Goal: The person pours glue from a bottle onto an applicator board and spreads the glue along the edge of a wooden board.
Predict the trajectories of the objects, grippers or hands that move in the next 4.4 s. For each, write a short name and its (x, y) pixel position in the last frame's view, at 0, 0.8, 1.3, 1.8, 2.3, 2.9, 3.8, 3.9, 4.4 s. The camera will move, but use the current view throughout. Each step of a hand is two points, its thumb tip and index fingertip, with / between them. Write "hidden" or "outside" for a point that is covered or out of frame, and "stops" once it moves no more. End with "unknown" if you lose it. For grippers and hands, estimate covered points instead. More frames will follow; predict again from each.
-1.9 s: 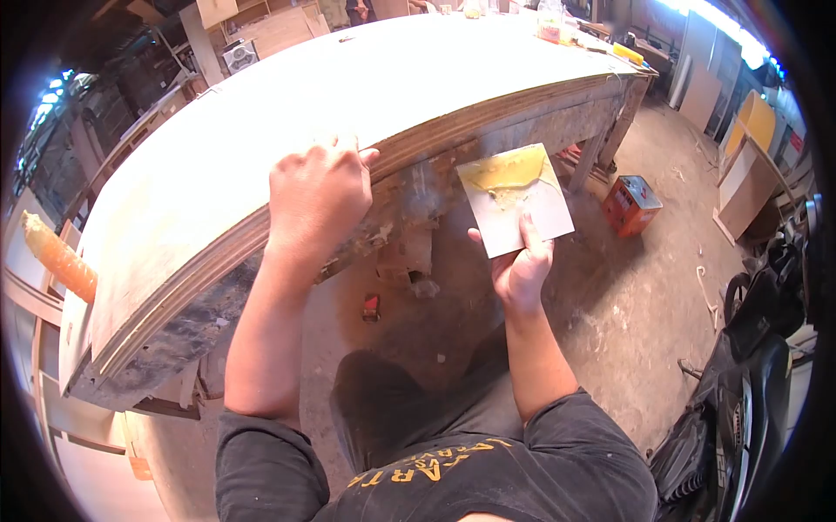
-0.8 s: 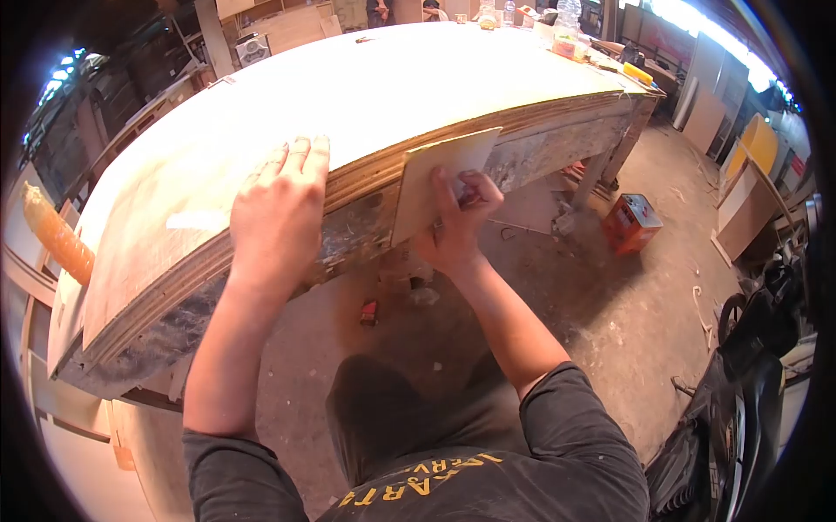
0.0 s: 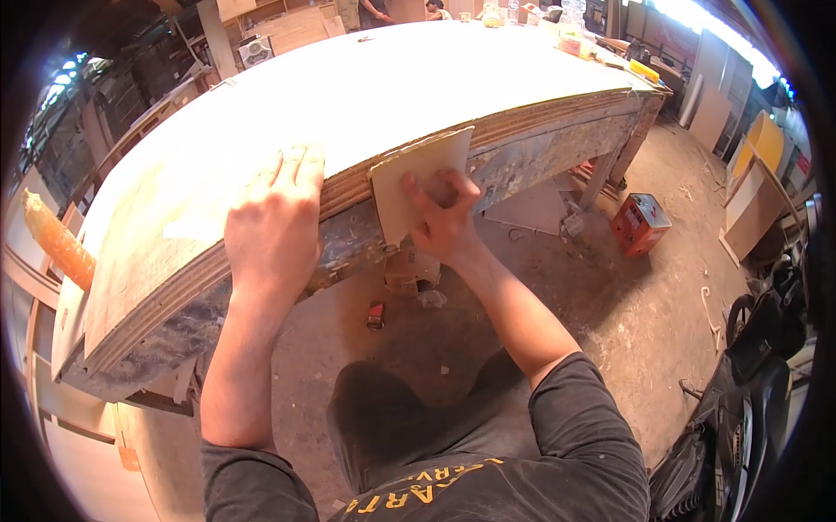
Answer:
square glue applicator board: (418, 180) (424, 191) (467, 247) (464, 224) (348, 221) (353, 225) (351, 218) (354, 229) (347, 231)
thick plywood board: (340, 120) (340, 116) (339, 118) (318, 133) (266, 155) (256, 162) (268, 151) (268, 150) (261, 155)
left hand: (287, 206)/(310, 145) (283, 207)/(310, 146) (288, 202)/(309, 151) (202, 275)/(175, 211) (183, 274)/(171, 236) (184, 274)/(172, 244) (166, 296)/(169, 238) stops
right hand: (419, 216)/(400, 185) (422, 224)/(413, 188) (463, 270)/(464, 226) (422, 272)/(432, 203) (361, 252)/(324, 221) (356, 254)/(330, 223) (362, 245)/(330, 220) (367, 260)/(337, 230) (361, 261)/(333, 228)

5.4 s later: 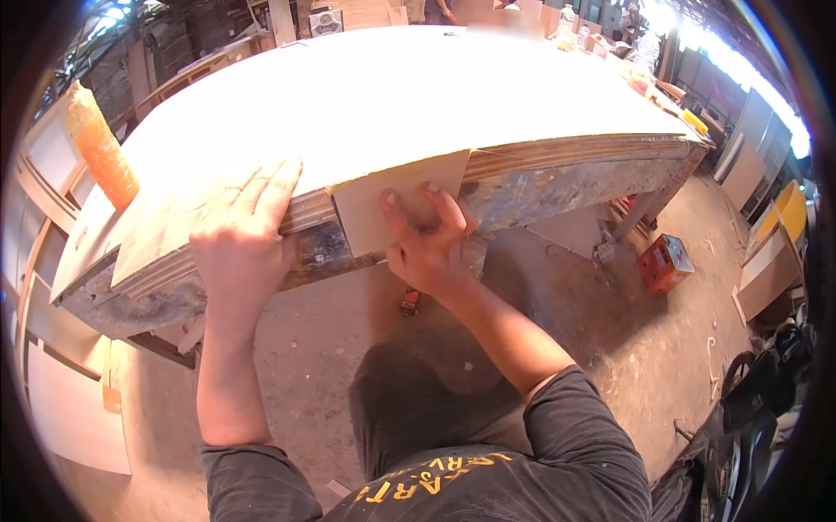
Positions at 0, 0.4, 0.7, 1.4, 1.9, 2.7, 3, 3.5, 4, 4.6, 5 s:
square glue applicator board: (398, 202) (402, 214) (418, 244) (413, 257) (515, 259) (380, 259) (364, 251) (348, 232) (345, 242) (350, 257) (334, 283)
thick plywood board: (392, 111) (391, 110) (388, 110) (382, 110) (360, 114) (277, 147) (305, 139) (323, 133) (337, 127) (334, 130) (322, 135)
left hand: (275, 215)/(295, 162) (277, 211)/(294, 163) (276, 214)/(295, 164) (272, 218)/(293, 163) (255, 248)/(236, 185) (132, 273)/(123, 249) (131, 276)/(124, 251) (128, 273)/(123, 250) (124, 274)/(124, 252) (121, 261)/(124, 250) (123, 261)/(125, 249)
right hand: (403, 221)/(378, 201) (413, 246)/(383, 214) (432, 287)/(402, 239) (432, 305)/(406, 247) (485, 320)/(486, 266) (375, 295)/(376, 228) (383, 290)/(341, 247) (363, 269)/(322, 236) (368, 278)/(325, 243) (374, 303)/(330, 256) (362, 331)/(309, 286)

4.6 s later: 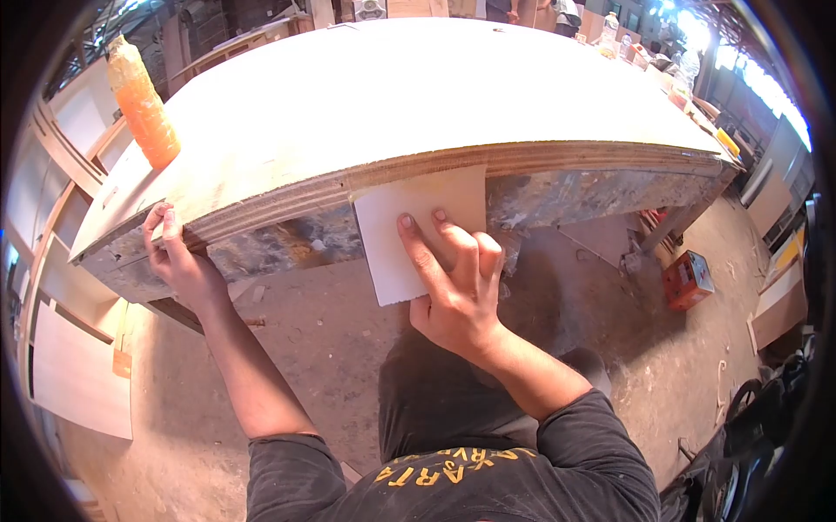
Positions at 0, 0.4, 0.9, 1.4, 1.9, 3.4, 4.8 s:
square glue applicator board: (421, 231) (406, 254) (345, 209) (360, 235) (372, 261) (614, 268) (675, 212)
thick plywood board: (421, 104) (412, 105) (404, 103) (403, 105) (415, 102) (503, 134) (461, 124)
left hand: (163, 213)/(168, 203) (166, 215)/(168, 203) (170, 214)/(171, 204) (168, 215)/(169, 205) (166, 215)/(171, 203) (134, 244)/(137, 222) (171, 256)/(184, 196)
right hand: (436, 280)/(404, 227) (424, 306)/(385, 253) (359, 237)/(320, 212) (384, 288)/(339, 239) (394, 317)/(356, 260) (622, 290)/(615, 270) (778, 346)/(684, 224)

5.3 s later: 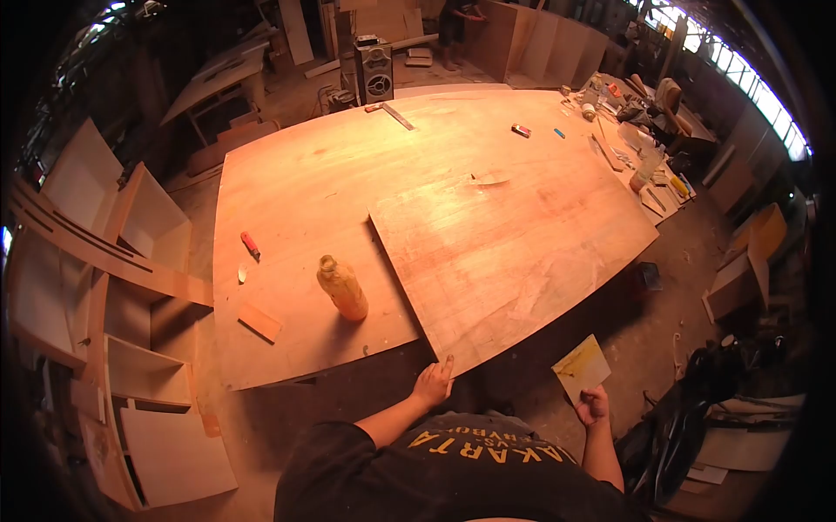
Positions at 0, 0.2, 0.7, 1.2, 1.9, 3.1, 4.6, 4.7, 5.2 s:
square glue applicator board: (581, 368) (578, 364) (573, 354) (586, 331) (653, 331) (682, 343) (660, 378) (653, 370) (529, 380)
plastic bottle of amber glue: (342, 288) (342, 288) (342, 288) (339, 289) (584, 294) (647, 339) (590, 357) (576, 354) (440, 346)
left hand: (452, 381)/(452, 355) (452, 381)/(451, 355) (454, 385)/(445, 357) (361, 284)/(319, 265) (591, 318)/(609, 264) (659, 353)/(676, 316) (609, 386)/(607, 333) (595, 386)/(593, 332) (458, 365)/(447, 321)
right hand: (586, 389)/(585, 368) (584, 386)/(582, 365) (581, 380)/(576, 358) (595, 361)/(589, 333) (668, 348)/(656, 323) (695, 349)/(682, 331) (674, 376)/(662, 355) (666, 376)/(653, 354) (557, 390)/(536, 358)

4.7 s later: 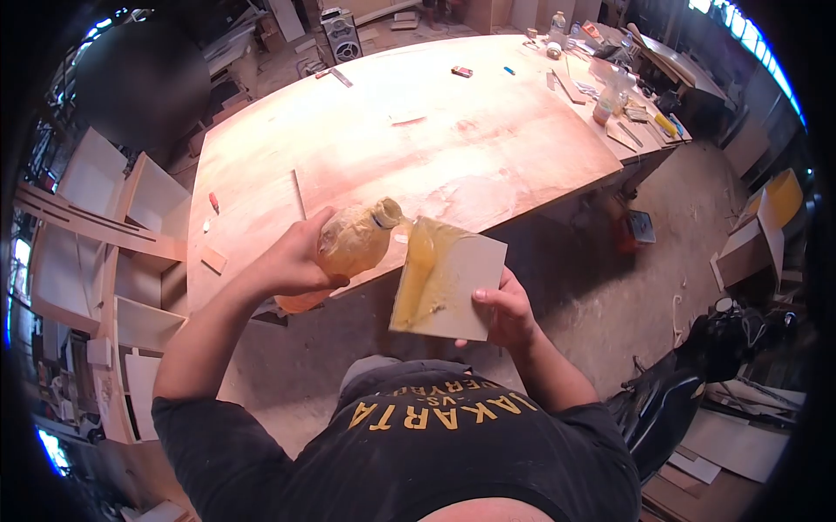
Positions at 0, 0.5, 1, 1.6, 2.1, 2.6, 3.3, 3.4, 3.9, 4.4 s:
square glue applicator board: (449, 281) (285, 266) (336, 180) (497, 269) (536, 313) (528, 316) (485, 294) (483, 290) (467, 285) (446, 302)
plastic bottle of amber glue: (344, 249) (262, 247) (235, 231) stops
thick plywood board: (457, 189) (457, 189) (457, 189) (457, 189) (415, 199) (415, 199) (406, 220) (402, 222) (386, 199) (385, 175)
left hand: (345, 281)/(346, 222) (262, 258)/(258, 223) (243, 219)/(221, 218) (303, 275)/(279, 255) (352, 293)/(350, 271) (348, 296)/(350, 271) (345, 293)/(339, 273) (347, 290)/(338, 272) (349, 293)/(331, 277) (346, 290)/(332, 278)
right hand: (476, 295)/(455, 260) (296, 275)/(297, 248) (337, 223)/(340, 187) (494, 295)/(506, 270) (535, 333)/(544, 314) (529, 334)/(535, 315) (484, 306)/(486, 292) (481, 302)/(483, 289) (468, 296)/(467, 286) (449, 311)/(449, 301)

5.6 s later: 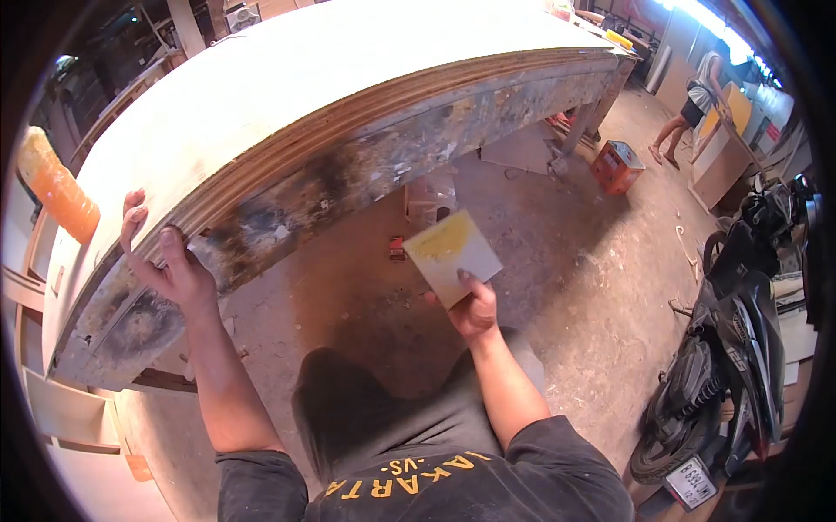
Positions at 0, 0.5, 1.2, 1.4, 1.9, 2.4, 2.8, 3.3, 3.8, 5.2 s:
square glue applicator board: (452, 257) (454, 173) (351, 180) (325, 179) (321, 162) (325, 195) (318, 195) (318, 203) (385, 223) (284, 197)
thick plywood board: (353, 63) (310, 75) (287, 79) (285, 80) (281, 77) (278, 77) (279, 74) (283, 73) (281, 80) (272, 91)
left hand: (164, 227)/(140, 205) (165, 223)/(143, 205) (166, 223)/(142, 209) (165, 223)/(141, 208) (165, 225)/(142, 208) (165, 226)/(144, 211) (165, 226)/(146, 212) (165, 226)/(146, 213) (190, 234)/(144, 214) (192, 213)/(146, 195)
right hand: (464, 274)/(453, 253) (458, 206)/(454, 154) (362, 221)/(332, 167) (347, 216)/(300, 180) (329, 199)/(292, 166) (348, 227)/(302, 199) (332, 231)/(301, 202) (330, 238)/(306, 212) (375, 273)/(376, 223) (291, 230)/(272, 211)

